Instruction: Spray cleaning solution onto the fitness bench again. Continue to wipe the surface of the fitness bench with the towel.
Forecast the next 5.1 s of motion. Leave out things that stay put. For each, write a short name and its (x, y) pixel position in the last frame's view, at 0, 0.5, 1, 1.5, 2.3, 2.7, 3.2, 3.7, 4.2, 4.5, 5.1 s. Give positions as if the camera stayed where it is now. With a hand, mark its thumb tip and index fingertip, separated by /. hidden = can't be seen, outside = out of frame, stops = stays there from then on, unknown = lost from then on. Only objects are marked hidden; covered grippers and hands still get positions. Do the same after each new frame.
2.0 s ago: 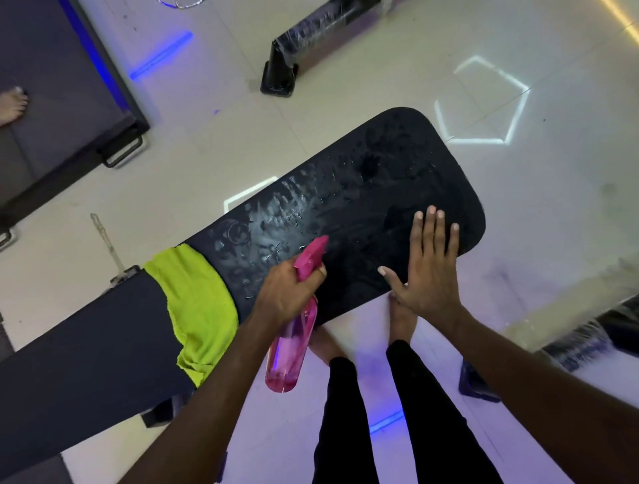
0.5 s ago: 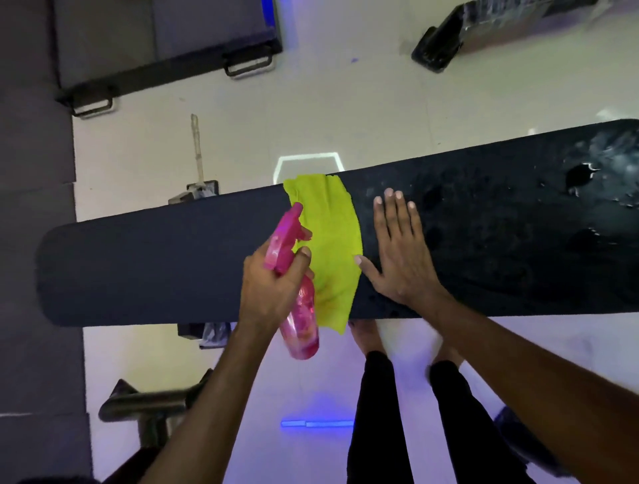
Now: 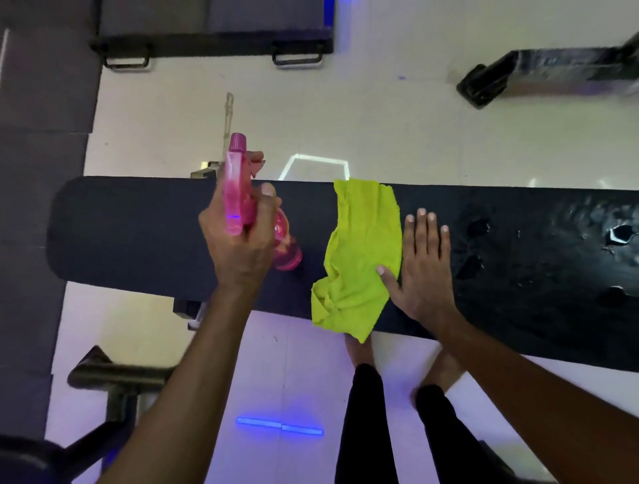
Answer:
pink spray bottle: (262, 215) (274, 205) (271, 222) stops
yellow-green towel: (359, 259) (359, 259) (361, 260) (439, 284) outside outside outside outside outside outside outside
left hand: (258, 182)/(252, 172) (283, 188)/(263, 175) (295, 276)/(280, 283) (424, 246)/(452, 224) outside (606, 216)/(611, 185) (577, 227)/(581, 188) (570, 229)/(576, 189) (571, 229)/(575, 190) (570, 229)/(574, 190) (577, 228)/(580, 189)
right hand: (380, 259)/(416, 218) (382, 259)/(415, 224) (395, 274)/(402, 269) (470, 276)/(471, 270) outside outside (625, 261)/outside outside outside outside outside

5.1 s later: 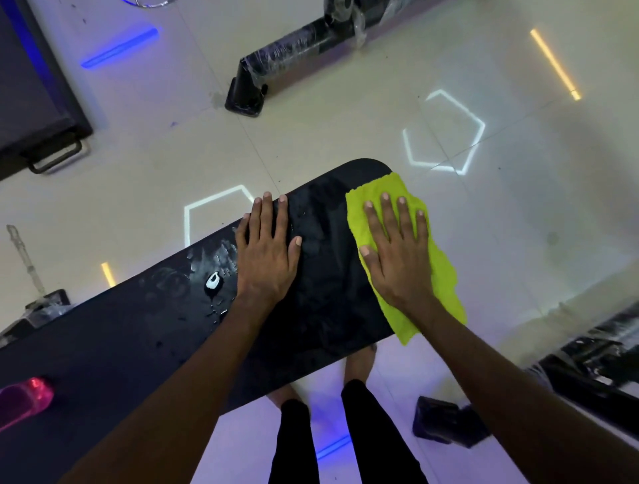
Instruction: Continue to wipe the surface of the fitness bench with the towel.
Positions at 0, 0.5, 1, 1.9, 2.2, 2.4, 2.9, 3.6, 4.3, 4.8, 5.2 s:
yellow-green towel: (404, 254) (388, 266) (365, 241) (339, 255) (337, 242) (331, 283) (341, 280) (342, 284) (344, 325) (335, 309) (286, 280)
left hand: (294, 234)/(278, 198) (293, 234)/(277, 199) (266, 257)/(247, 221) (258, 266)/(241, 228) (259, 267)/(240, 230) (257, 267)/(240, 230) (254, 269)/(238, 232) (250, 275)/(237, 236) (249, 286)/(233, 248) (245, 302)/(226, 266) (188, 341)/(162, 309)
right hand: (365, 243)/(375, 202) (340, 256)/(356, 218) (299, 227)/(315, 183) (286, 256)/(296, 212) (297, 228)/(297, 186) (289, 276)/(305, 236) (305, 277)/(322, 237) (308, 279)/(314, 233) (315, 317)/(323, 275) (298, 294)/(320, 253) (226, 256)/(225, 213)

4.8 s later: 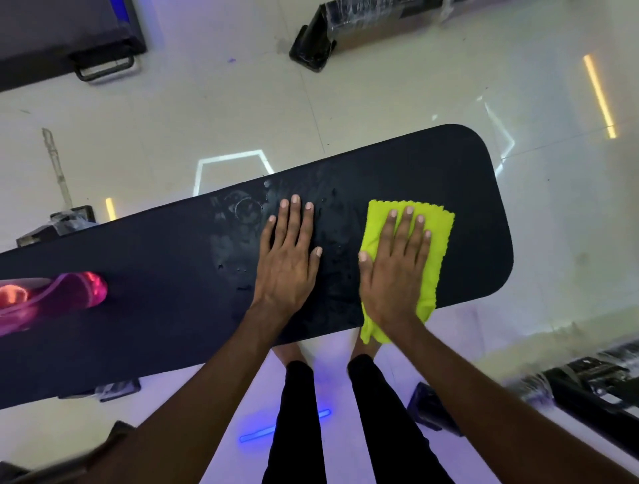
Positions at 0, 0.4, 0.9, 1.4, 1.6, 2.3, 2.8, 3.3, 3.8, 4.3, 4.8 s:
yellow-green towel: (403, 267) (361, 229) (338, 258) (329, 257) (333, 241) (344, 288) (338, 283) (288, 250) (274, 249) (286, 264) (284, 292)
left hand: (314, 243)/(304, 203) (250, 269)/(230, 232) (250, 269)/(230, 233) (250, 270)/(231, 232) (249, 270)/(230, 232) (239, 278)/(226, 239) (235, 283)/(224, 244) (214, 300)/(188, 270) (203, 310)/(165, 287) (201, 316)/(163, 293) (195, 322)/(164, 294)
right hand: (367, 246)/(399, 210) (307, 192)/(313, 149) (301, 236)/(285, 196) (292, 236)/(288, 191) (293, 210)/(289, 165) (315, 280)/(338, 240) (302, 255)/(324, 213) (234, 219)/(251, 171) (217, 217)/(228, 169) (239, 237)/(248, 189) (257, 293)/(256, 247)

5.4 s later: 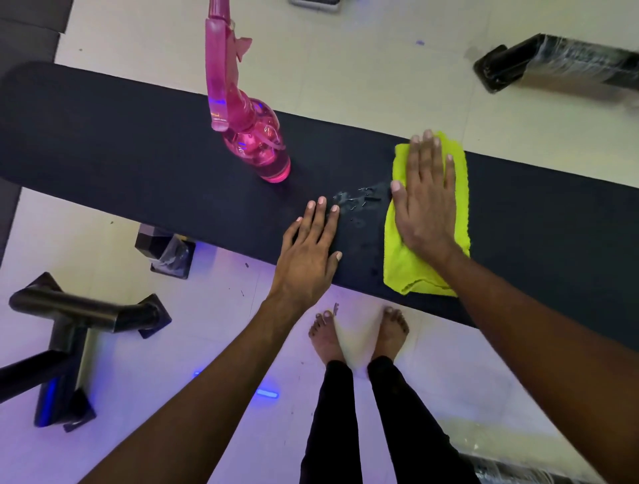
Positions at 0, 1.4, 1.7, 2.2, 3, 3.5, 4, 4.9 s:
yellow-green towel: (427, 218) (376, 230) (379, 238) (370, 228) (357, 226) (339, 238) (331, 234) (354, 223)
left hand: (334, 248)/(329, 206) (312, 259)/(298, 224) (307, 258)/(277, 216) (297, 261)/(273, 217) (286, 260)/(270, 217) (277, 264)/(259, 223) (265, 251)/(245, 216) (281, 244)/(275, 215)
right hand: (400, 180)/(424, 142) (333, 211)/(322, 172) (342, 223)/(354, 182) (334, 211)/(348, 171) (325, 186)/(340, 145) (305, 224)/(298, 181) (292, 210)/(292, 166) (324, 187)/(344, 146)

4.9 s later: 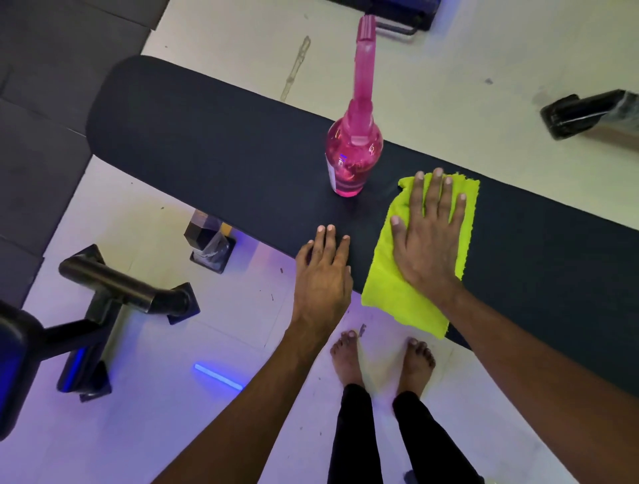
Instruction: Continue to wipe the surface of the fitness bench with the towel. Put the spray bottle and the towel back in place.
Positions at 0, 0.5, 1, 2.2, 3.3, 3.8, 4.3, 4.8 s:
pink spray bottle: (354, 135) (354, 135) (354, 135) (354, 135) hidden hidden outside outside
yellow-green towel: (421, 251) (423, 252) (418, 259) (482, 231) hidden hidden outside outside
left hand: (345, 260)/(341, 230) (386, 246)/(374, 238) (383, 253)/(381, 240) (358, 196)/(320, 151) unknown
right hand: (397, 211)/(424, 175) (436, 259)/(467, 246) (432, 263)/(454, 250) (476, 197)/(491, 193) unknown

